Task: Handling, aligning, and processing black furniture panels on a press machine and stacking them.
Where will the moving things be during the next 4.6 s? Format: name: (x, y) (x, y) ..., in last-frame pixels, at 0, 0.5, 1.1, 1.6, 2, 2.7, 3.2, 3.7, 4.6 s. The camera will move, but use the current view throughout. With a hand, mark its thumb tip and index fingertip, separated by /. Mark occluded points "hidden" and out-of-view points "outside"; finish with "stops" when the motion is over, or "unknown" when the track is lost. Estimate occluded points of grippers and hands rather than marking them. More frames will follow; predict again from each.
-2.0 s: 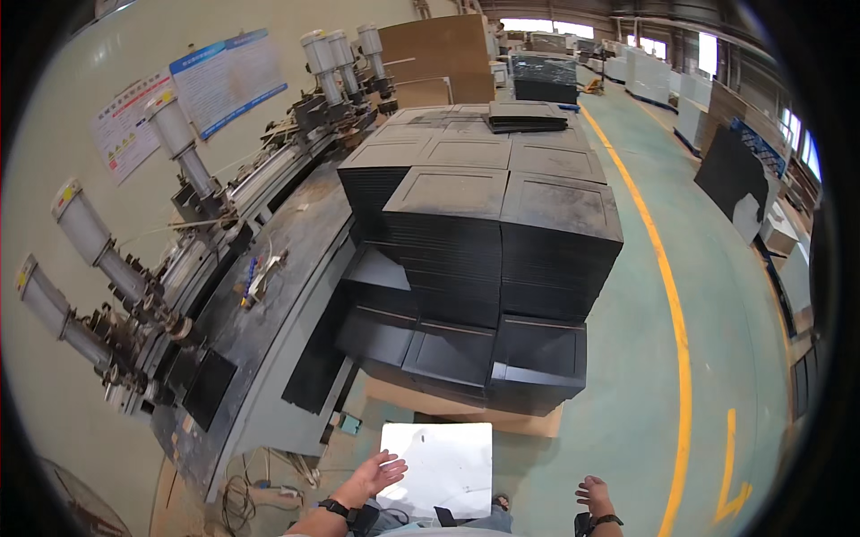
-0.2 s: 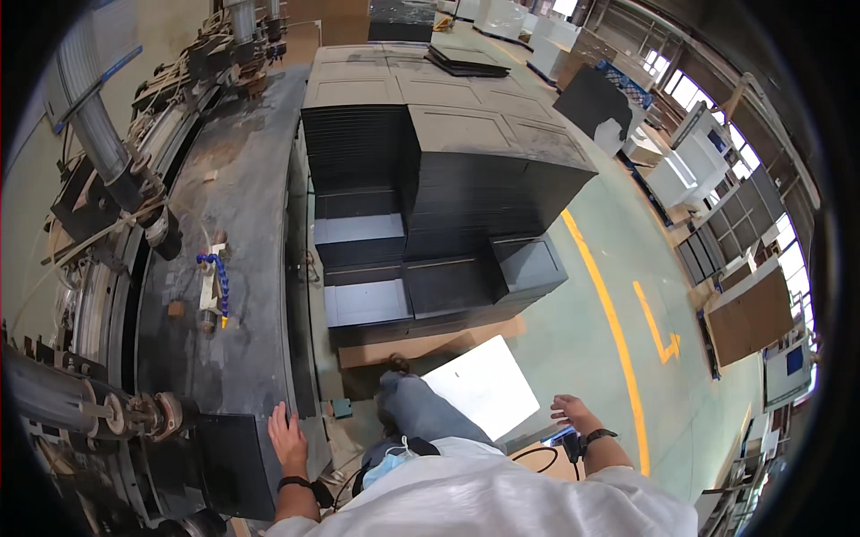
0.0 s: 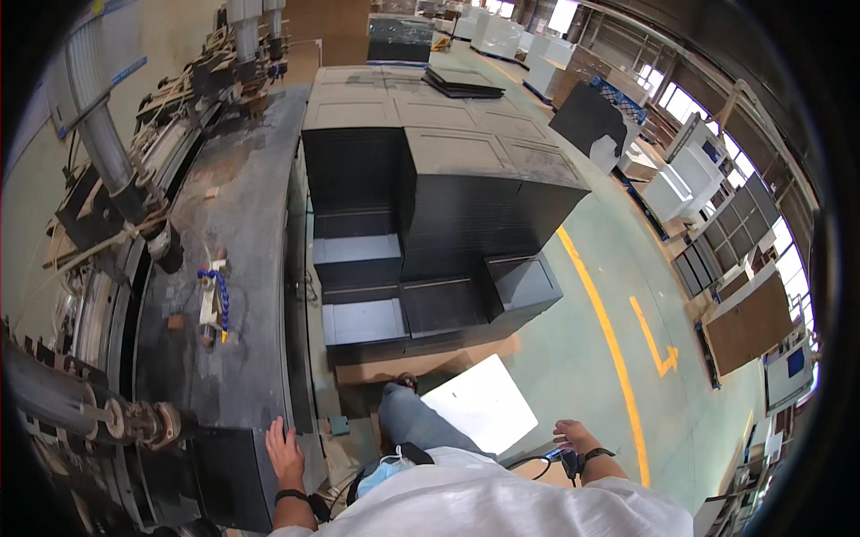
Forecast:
tall stack of black panels: (454, 188) (454, 188) (454, 188) (455, 181) (450, 179) (444, 182) (432, 211) (397, 174) (334, 205)
left hand: (294, 444)/(292, 431) (292, 445)/(289, 433) (366, 270)/(370, 276) (390, 268)/(394, 272) (404, 269)/(414, 268) (389, 282)/(400, 283) (314, 273)/(293, 277) (293, 273)/(298, 287) (329, 295)/(324, 299)
right hand: (556, 424)/(555, 424) (533, 370)/(531, 370) (484, 266)/(470, 282) (491, 257)/(468, 270) (502, 251)/(483, 261) (491, 259)/(476, 262) (515, 251)/(496, 263) (479, 229)/(459, 246) (451, 366)/(451, 380)

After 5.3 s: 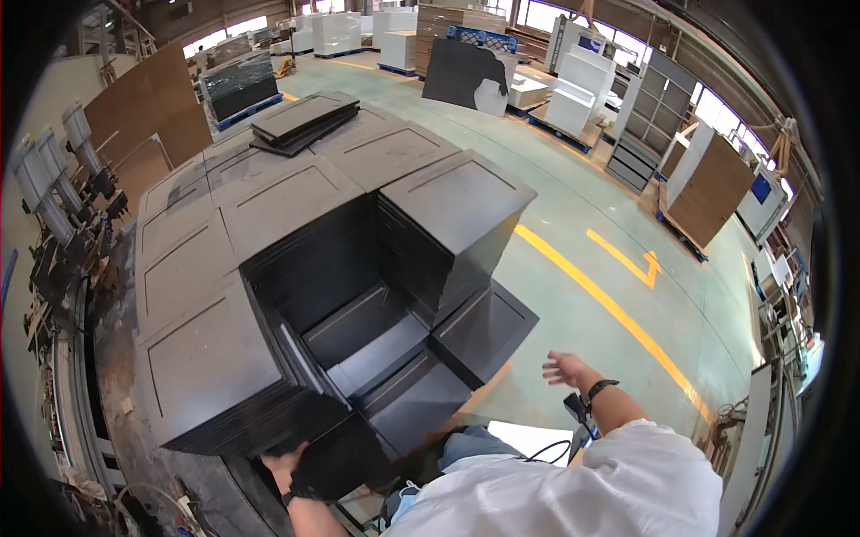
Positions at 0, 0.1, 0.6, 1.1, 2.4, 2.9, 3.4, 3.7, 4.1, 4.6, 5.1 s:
dusty stack of black panels: (454, 226) (454, 226) (430, 219) (442, 251) (344, 502) (315, 484) (323, 475) (304, 477) stops
short stack of black panels: (486, 333) (486, 333) (486, 333) (486, 333) (486, 333) (486, 333) (486, 333) (486, 333) (483, 355) (491, 359) (496, 369)
left hand: (301, 449)/(275, 436) (300, 459)/(290, 449) (373, 318)/(388, 323) (368, 302)/(381, 309) (321, 513)/(332, 505) (349, 524)/(360, 517) (373, 512)/(383, 506) (405, 490)/(416, 485) (433, 400)/(443, 405) (437, 371)/(448, 375) (431, 380)/(442, 385)
right hand: (550, 351)/(546, 357) (536, 308)/(530, 316) unknown

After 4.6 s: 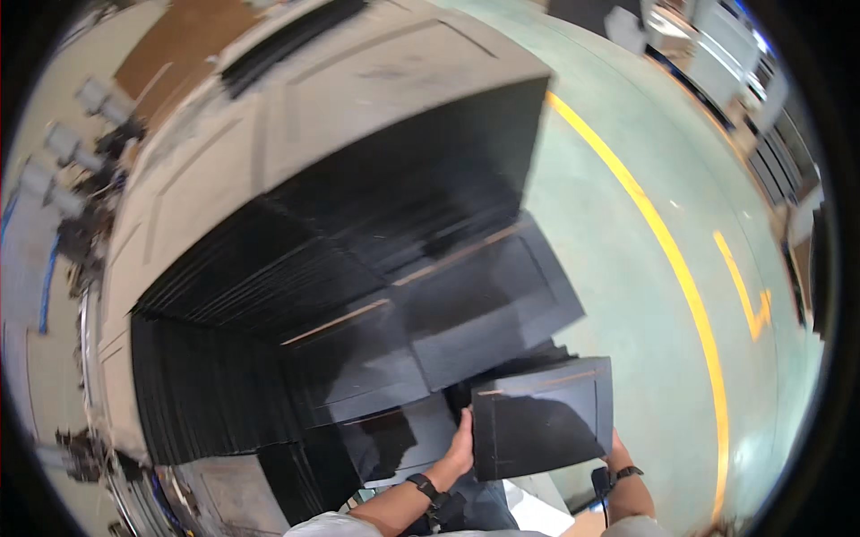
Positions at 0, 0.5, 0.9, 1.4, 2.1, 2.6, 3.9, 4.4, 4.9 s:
short stack of black panels: (540, 419) (541, 427) (536, 429) (550, 421) (591, 448) outside (213, 503) stops
left hand: (464, 409)/(482, 410) (461, 404)/(475, 410) (458, 405)/(469, 408) (473, 404)/(485, 408) (506, 416)/(520, 415) (239, 518)/(286, 494) outside outside outside
right hand: (600, 421)/(585, 423) (596, 424)/(581, 427) (589, 413)/(574, 415) (602, 402)/(590, 402) (644, 418)/(630, 415) outside/(458, 510) (440, 461)/(453, 460) (416, 496)/(426, 490) (371, 529)/(376, 527)

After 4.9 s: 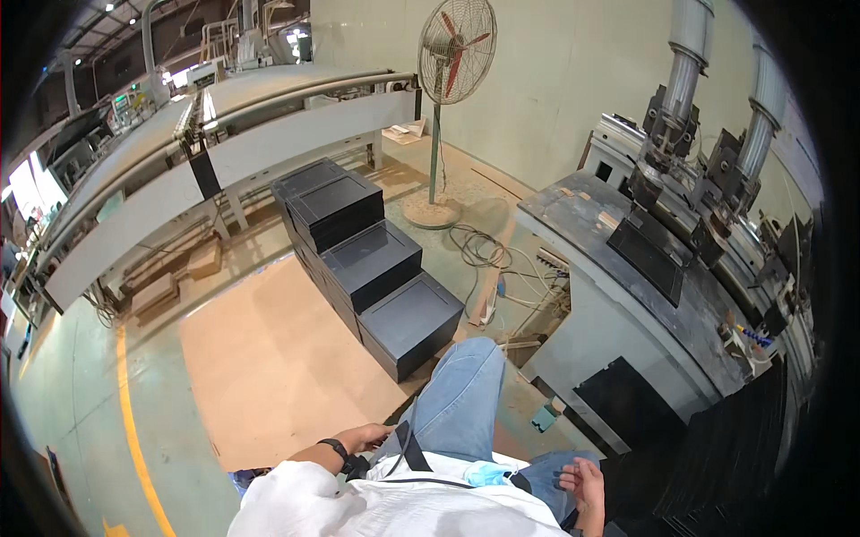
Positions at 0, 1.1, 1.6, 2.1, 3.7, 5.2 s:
black framed panel: (649, 255) (649, 255) (644, 259) (591, 312) (362, 256) hidden
black framed panel: hidden hidden (777, 401) (646, 288) (646, 276) (379, 262)
black framed panel: hidden hidden hidden (783, 432) (785, 419) (645, 262)
left hand: (399, 427)/(399, 441) (628, 300)/(629, 285) (638, 291)/(636, 266) (546, 331)/(571, 322) (375, 286)/(362, 259) (352, 300)/(360, 282)

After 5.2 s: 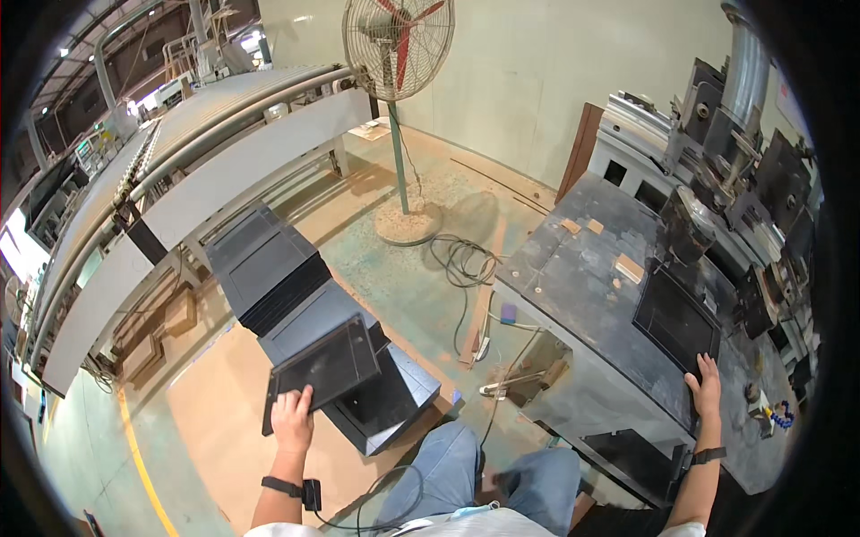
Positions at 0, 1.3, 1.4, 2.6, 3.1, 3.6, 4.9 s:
black framed panel: (322, 372) (354, 340) (354, 340) hidden hidden hidden hidden
black framed panel: (677, 320) (684, 327) (684, 327) (361, 377) (321, 330) (321, 332) hidden
black framed panel: hidden hidden hidden (679, 317) (679, 324) (679, 324) (345, 350)
left hand: (306, 409)/(309, 390) (639, 383)/(653, 349) (647, 382)/(659, 345) (337, 407)/(347, 389) (343, 370)/(325, 338) (396, 346)/(386, 320) (323, 385)/(330, 362)

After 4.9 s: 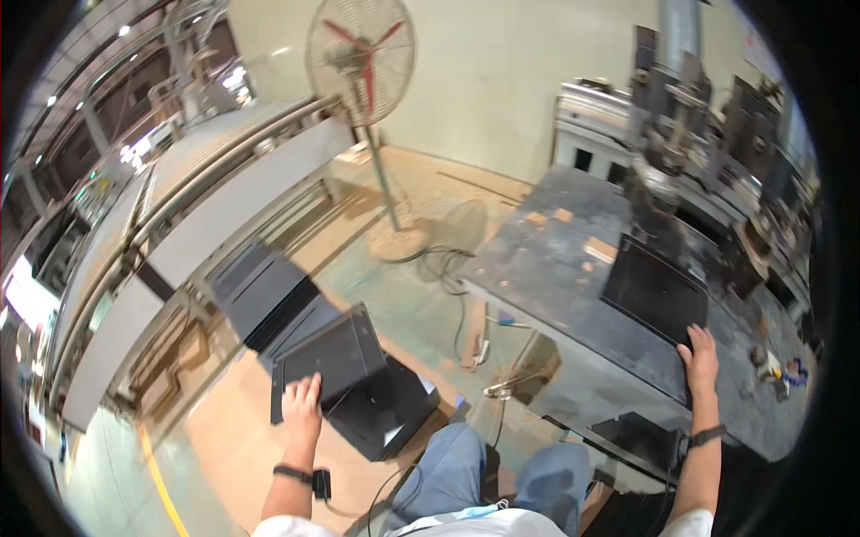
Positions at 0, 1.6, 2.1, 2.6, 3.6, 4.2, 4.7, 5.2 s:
black framed panel: (327, 362) (314, 349) (321, 358) (321, 358) hidden hidden hidden hidden
black framed panel: (656, 291) (654, 292) (654, 292) (607, 387) (303, 348) stops
black framed panel: hidden hidden (726, 400) (659, 318) (653, 296) (653, 296) (594, 376) (345, 373)
black framed panel: hidden hidden hidden hidden hidden hidden (686, 348) (656, 284)
left hand: (314, 398)/(318, 376) (300, 401)/(288, 392) (556, 371)/(558, 340) (553, 414)/(573, 399) (329, 382)/(306, 359) (600, 345)/(610, 314) (568, 401)/(584, 385) (333, 408)/(338, 388)

